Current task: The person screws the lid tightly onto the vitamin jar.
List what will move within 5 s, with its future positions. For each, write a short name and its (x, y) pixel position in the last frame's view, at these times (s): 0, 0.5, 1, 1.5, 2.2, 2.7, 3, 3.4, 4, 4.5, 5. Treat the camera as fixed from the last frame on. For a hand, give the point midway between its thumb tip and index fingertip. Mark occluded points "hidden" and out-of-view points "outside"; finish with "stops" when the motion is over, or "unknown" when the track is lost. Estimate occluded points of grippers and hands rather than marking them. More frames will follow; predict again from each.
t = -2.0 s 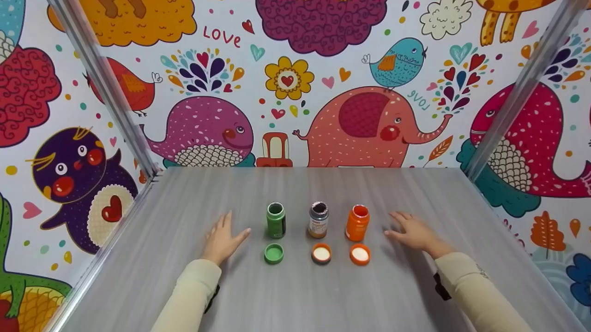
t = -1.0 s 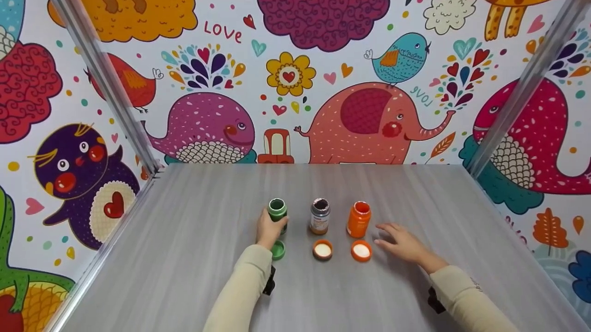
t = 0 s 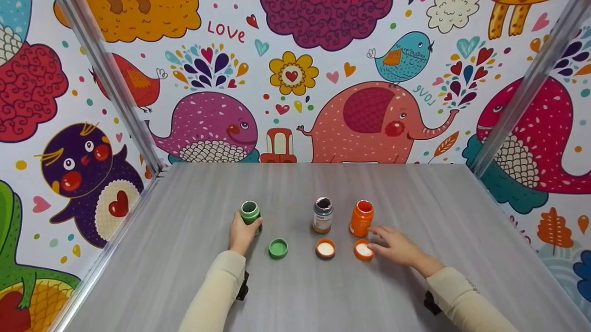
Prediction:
green vitamin jar: (251, 217) (252, 217) (251, 217) (252, 216) (251, 216) (251, 216) (252, 217) (260, 220) (275, 230) (292, 240) (301, 245)
green jar lid: (278, 248) (278, 248) (278, 248) (278, 248) (278, 248) (279, 248) (279, 248) (286, 246) (303, 241) (321, 241) (331, 240)
left hand: (252, 219) (251, 221) (251, 221) (251, 221) (251, 221) (251, 222) (252, 222) (261, 224) (277, 233) (294, 242) (304, 248)
right hand: (366, 242) (334, 245) (293, 244) (280, 244) (277, 253) (278, 252) (279, 254) (286, 252) (300, 246) (319, 245) (329, 246)

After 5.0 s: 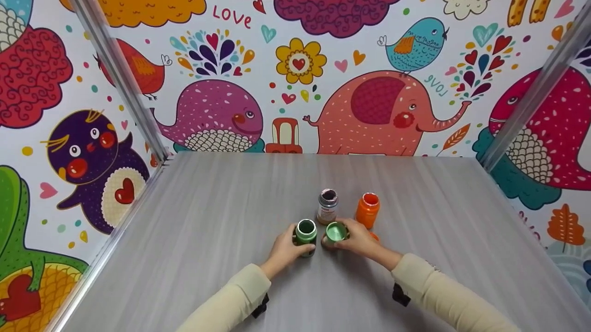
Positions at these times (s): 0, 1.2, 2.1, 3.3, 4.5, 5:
green jar lid: (336, 232) (329, 224) (324, 224) (310, 225) stops
right hand: (334, 238) (326, 230) (322, 230) (305, 232) stops

